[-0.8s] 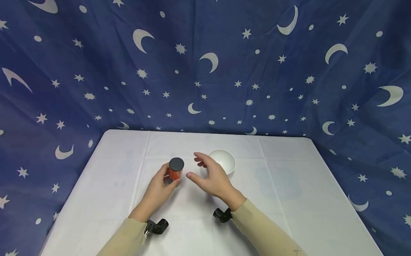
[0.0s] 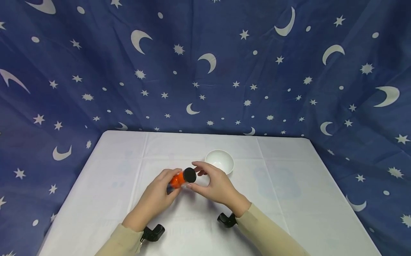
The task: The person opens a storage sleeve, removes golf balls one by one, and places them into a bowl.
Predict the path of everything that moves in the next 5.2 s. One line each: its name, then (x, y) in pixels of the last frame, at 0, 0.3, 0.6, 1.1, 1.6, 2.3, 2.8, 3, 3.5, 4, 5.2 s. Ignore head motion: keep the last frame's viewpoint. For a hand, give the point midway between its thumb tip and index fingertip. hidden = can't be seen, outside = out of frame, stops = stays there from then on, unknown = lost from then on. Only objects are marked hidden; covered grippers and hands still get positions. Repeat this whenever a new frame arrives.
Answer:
black round cap: (189, 175) (194, 176) (195, 177) (196, 179) (197, 184) (196, 181) (198, 182) (198, 184) (198, 184) (198, 182) (232, 174)
orange golf ball: (183, 178) (187, 178) (188, 179) (189, 180) (189, 184) (188, 181) (189, 183) (190, 184) (189, 185) (187, 183) (181, 183)
right hand: (189, 175) (191, 177) (192, 179) (194, 181) (196, 187) (194, 183) (197, 185) (197, 187) (198, 187) (196, 184) (230, 175)

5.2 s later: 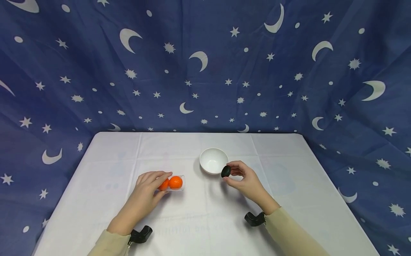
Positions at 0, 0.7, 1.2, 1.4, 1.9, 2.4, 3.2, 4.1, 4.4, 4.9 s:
clear plastic tube: (166, 183) (162, 184) (162, 185) (162, 185) (162, 184) (166, 185) (176, 186) stops
black round cap: (226, 171) (222, 184) (211, 189) stops
orange golf ball: (176, 183) (173, 182) (172, 183) (172, 183) (173, 183) (176, 184) (186, 185) stops
orange golf ball: (164, 185) (161, 185) (160, 185) (160, 186) (161, 186) (164, 186) (174, 187) stops
left hand: (170, 183) (166, 183) (165, 184) (166, 184) (166, 185) (170, 184) (180, 186) (183, 186) (182, 186) (181, 183)
right hand: (224, 173) (221, 186) (210, 191) (208, 192) (210, 192) (208, 185) (199, 184) (196, 186) stops

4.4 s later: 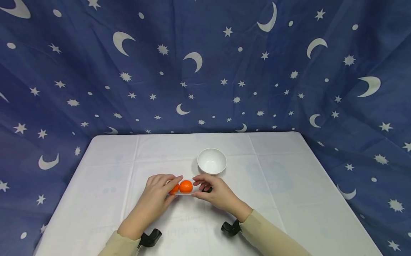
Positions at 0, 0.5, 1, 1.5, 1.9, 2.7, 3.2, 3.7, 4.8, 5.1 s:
orange golf ball: (186, 187) (185, 186) (190, 187) (192, 186) (195, 186) (199, 180) (208, 168) (208, 161) (204, 163) (206, 166)
right hand: (192, 187) (191, 186) (190, 187) (191, 187) (192, 187) (197, 181) (206, 169) (206, 161) stops

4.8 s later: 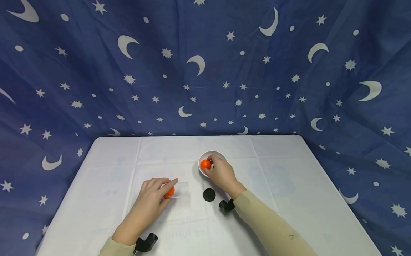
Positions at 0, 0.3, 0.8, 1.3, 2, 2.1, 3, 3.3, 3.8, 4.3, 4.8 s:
orange golf ball: (205, 165) (208, 168) (217, 167) stops
orange golf ball: (170, 191) (169, 192) (170, 190) (172, 190) (175, 192) (175, 192) (179, 190) (187, 191) (192, 191) (193, 191) (196, 189)
right hand: (205, 165) (206, 164) (202, 168) (199, 183) (194, 191) (193, 192) (191, 191) (192, 192) (192, 192) (193, 192) (195, 190)

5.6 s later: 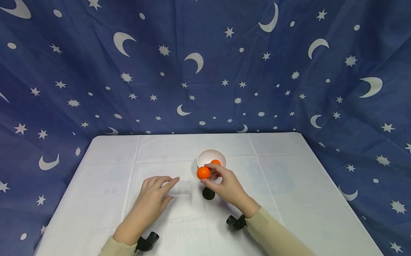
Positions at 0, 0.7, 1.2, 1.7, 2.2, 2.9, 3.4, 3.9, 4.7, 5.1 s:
orange golf ball: (204, 174) (209, 157) (207, 158) (203, 161) (206, 165) stops
right hand: (203, 175) (208, 157) (206, 158) (202, 161) (203, 160) (203, 162) (199, 178) (195, 187) (191, 188) (191, 189)

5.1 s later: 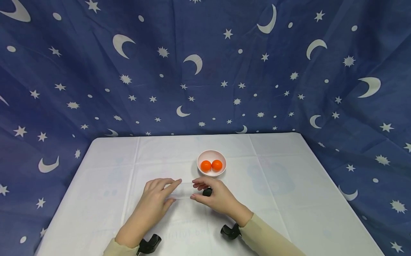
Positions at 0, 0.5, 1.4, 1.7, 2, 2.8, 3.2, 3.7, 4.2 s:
blue golf ball: hidden hidden (171, 186) (183, 188) (191, 188) (196, 185) (203, 173) (207, 159) (207, 157)
right hand: (191, 190) (191, 190) (190, 189) (191, 188) (191, 188) (194, 185) (201, 174) (205, 159) (205, 156)

